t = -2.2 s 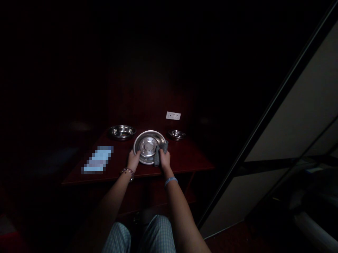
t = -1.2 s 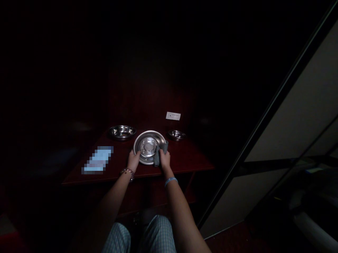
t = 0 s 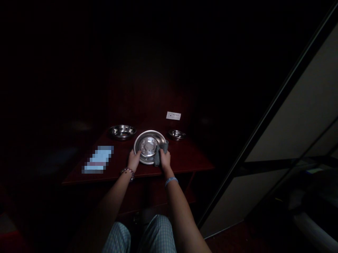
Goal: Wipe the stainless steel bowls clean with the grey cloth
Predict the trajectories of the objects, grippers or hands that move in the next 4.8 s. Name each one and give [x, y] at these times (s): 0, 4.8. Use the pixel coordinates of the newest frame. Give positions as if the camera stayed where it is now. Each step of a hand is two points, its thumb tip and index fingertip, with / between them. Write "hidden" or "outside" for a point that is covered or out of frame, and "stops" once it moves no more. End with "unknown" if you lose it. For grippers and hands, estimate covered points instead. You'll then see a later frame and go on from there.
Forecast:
left hand: [141, 150]/[141, 147] [147, 149]/[142, 141]

